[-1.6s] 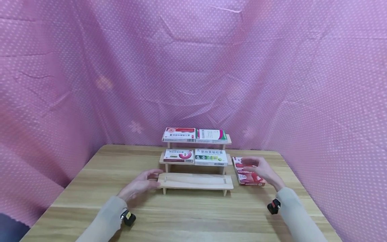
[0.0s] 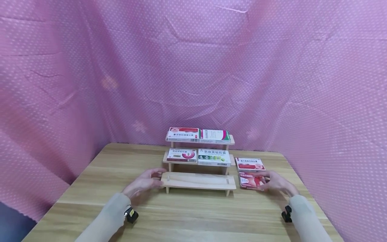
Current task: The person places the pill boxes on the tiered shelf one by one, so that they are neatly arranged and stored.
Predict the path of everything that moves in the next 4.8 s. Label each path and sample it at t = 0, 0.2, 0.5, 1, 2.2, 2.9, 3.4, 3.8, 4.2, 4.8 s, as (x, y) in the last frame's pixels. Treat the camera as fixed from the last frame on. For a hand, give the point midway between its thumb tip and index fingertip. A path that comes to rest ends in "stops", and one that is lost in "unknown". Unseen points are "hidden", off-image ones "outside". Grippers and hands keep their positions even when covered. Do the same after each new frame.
red pill box: (252, 182) (253, 182) (252, 181) (250, 181) (214, 181) (205, 179) (197, 178) (191, 177) (184, 177) (180, 177)
right hand: (252, 182) (254, 183) (255, 183) (256, 183) (220, 181) (210, 180) (202, 178) (196, 177) (189, 177) (185, 178)

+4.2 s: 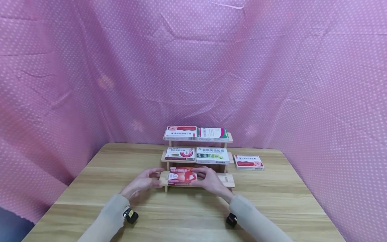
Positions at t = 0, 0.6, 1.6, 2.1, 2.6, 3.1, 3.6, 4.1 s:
right hand: (188, 176) (183, 177) (192, 176) (205, 177) (216, 177) (229, 172) (242, 168) (252, 166)

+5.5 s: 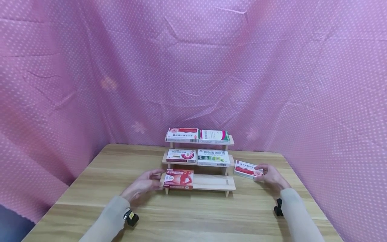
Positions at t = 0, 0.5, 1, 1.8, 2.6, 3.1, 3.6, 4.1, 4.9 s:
white and red pill box: (249, 169) (250, 170) (252, 171) (246, 178) (231, 180) (221, 180) (219, 179) (218, 180) (213, 181)
right hand: (252, 174) (253, 173) (257, 174) (253, 180) (239, 182) (228, 181) (225, 180) (224, 181) (218, 182)

